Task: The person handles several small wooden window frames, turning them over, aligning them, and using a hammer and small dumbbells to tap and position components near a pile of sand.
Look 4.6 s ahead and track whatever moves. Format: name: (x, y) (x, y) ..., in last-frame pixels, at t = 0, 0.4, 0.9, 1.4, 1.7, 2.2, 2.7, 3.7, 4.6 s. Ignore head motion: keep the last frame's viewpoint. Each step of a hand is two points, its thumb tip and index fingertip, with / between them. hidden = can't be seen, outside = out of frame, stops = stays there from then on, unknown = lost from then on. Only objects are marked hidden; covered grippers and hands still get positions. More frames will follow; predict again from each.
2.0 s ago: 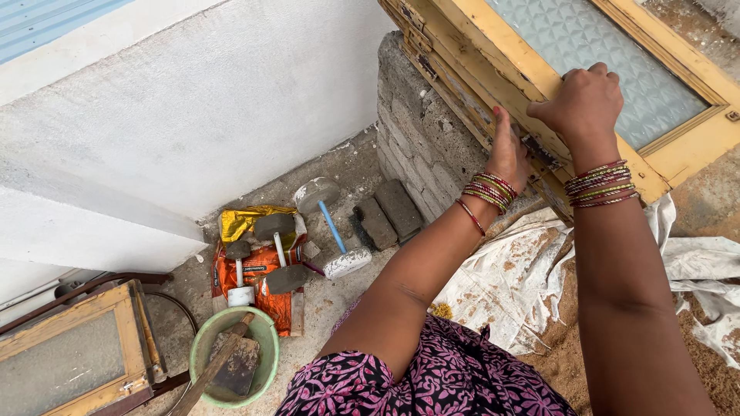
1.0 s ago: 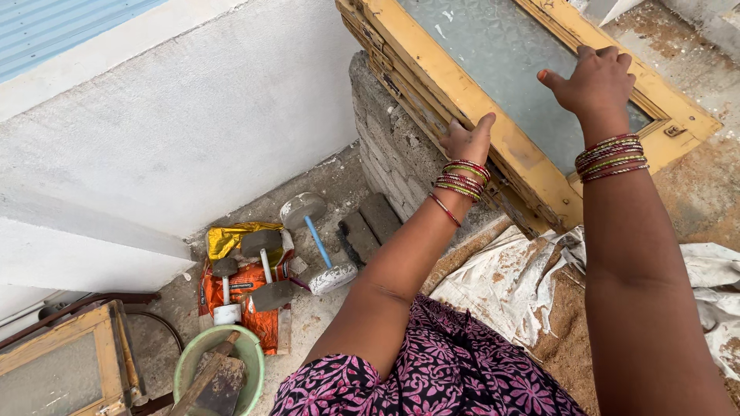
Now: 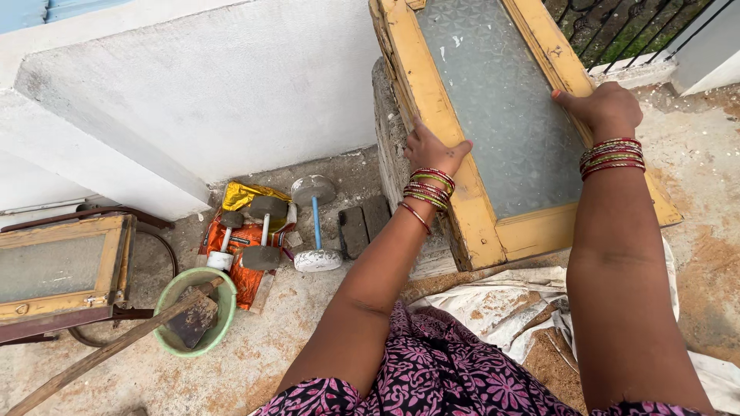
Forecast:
yellow window frame with arched frosted glass and white paint spots: (495, 98) (500, 113) (498, 115) (487, 115) (387, 128) (207, 198) (42, 257) outside outside
left hand: (470, 148)/(411, 117) (445, 135)/(431, 136) (449, 142)/(416, 147) (428, 134)/(395, 138) (358, 151)/(320, 152) (211, 223)/(193, 234) (56, 298)/(64, 306) outside outside/(0, 358)
right hand: (553, 95)/(600, 109) (537, 91)/(575, 109) (544, 90)/(582, 114) (586, 27)/(612, 60) (501, 29)/(531, 54) (302, 80)/(341, 108) (109, 129)/(165, 150) outside outside/(40, 247)

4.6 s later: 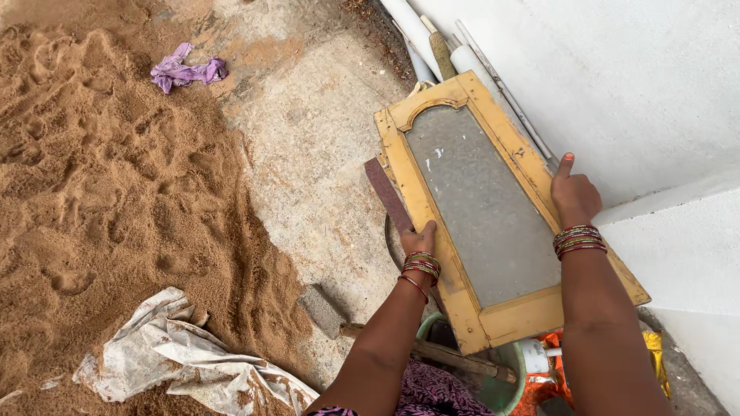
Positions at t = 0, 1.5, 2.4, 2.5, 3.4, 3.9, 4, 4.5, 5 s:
yellow window frame with arched frosted glass and white paint spots: (486, 208) (468, 210) (528, 211) stops
left hand: (433, 222)/(421, 227) (437, 225)/(423, 242) (575, 287)/(520, 260) (608, 308)/(545, 273) outside outside outside unknown
right hand: (570, 156)/(567, 191) (518, 196)/(541, 186) (577, 285)/(594, 252) (614, 311)/(634, 276) outside outside outside unknown

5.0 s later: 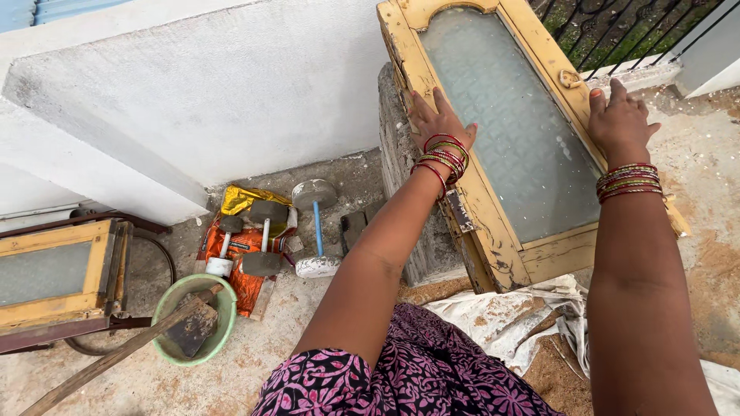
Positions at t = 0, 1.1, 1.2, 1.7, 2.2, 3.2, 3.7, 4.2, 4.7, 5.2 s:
narrow yellow arched window frame with handle and dark hinge: (509, 125) (503, 127) (503, 125) (507, 119) (443, 80) (81, 190) outside outside outside outside
left hand: (471, 129)/(431, 88) (460, 129)/(406, 124) (459, 129)/(403, 126) (450, 106)/(421, 125) (368, 61)/(355, 61) (1, 226)/outside outside outside outside outside
right hand: (596, 93)/(617, 82) (586, 67)/(597, 102) (587, 68)/(598, 103) (621, 54)/(618, 86) outside/(542, 24) (170, 70)/(188, 107) outside/(15, 141) outside outside outside/(19, 236)

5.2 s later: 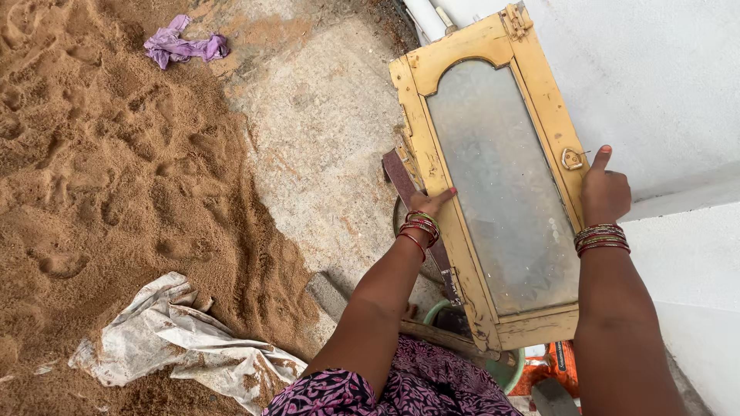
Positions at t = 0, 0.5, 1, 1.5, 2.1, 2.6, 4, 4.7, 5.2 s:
narrow yellow arched window frame with handle and dark hinge: (506, 191) (500, 204) (489, 204) (493, 204) (532, 229) stops
left hand: (455, 192)/(442, 196) (453, 204)/(441, 209) (438, 204)/(431, 212) (455, 208)/(433, 210) (522, 217)/(473, 201) (611, 299)/(558, 250) outside outside outside
right hand: (610, 147)/(592, 190) (575, 152)/(571, 185) (563, 171)/(558, 192) (562, 174)/(562, 196) (539, 202)/(562, 187) (633, 318)/(655, 291) outside outside unknown

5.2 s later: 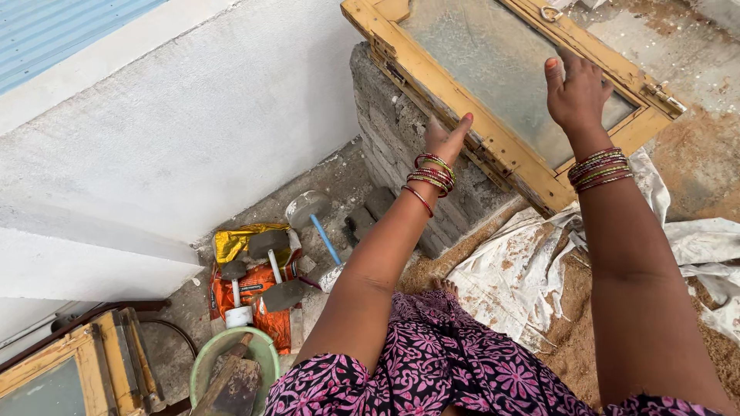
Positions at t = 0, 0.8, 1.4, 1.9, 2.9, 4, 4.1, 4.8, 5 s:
wide yellow arched window frame with metal handle and latch: (503, 72) (486, 124) (482, 116) (379, 128) (67, 411) outside outside outside outside
left hand: (475, 116)/(433, 116) (431, 119)/(384, 135) (407, 117)/(399, 129) (310, 162)/(305, 168) outside outside outside outside outside
right hand: (547, 66)/(558, 53) (534, 40)/(550, 59) (528, 21)/(549, 53) (404, 17)/(437, 44) outside/(54, 288) outside outside outside/(29, 378) outside/(48, 376)

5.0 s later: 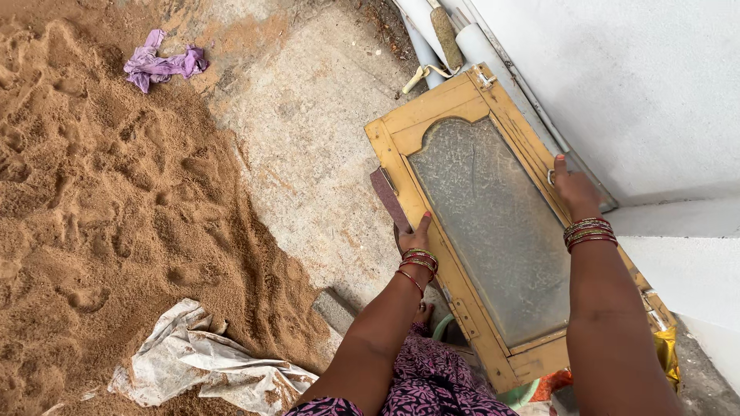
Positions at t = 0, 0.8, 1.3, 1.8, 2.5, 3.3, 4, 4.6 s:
wide yellow arched window frame with metal handle and latch: (495, 229) (518, 228) stops
left hand: (429, 211)/(410, 224) (484, 208)/(424, 217) (585, 274)/(498, 238) outside/(617, 370) outside outside outside outside
right hand: (562, 154)/(567, 181) (533, 180)/(561, 161) (583, 259)/(618, 231) outside outside outside outside outside

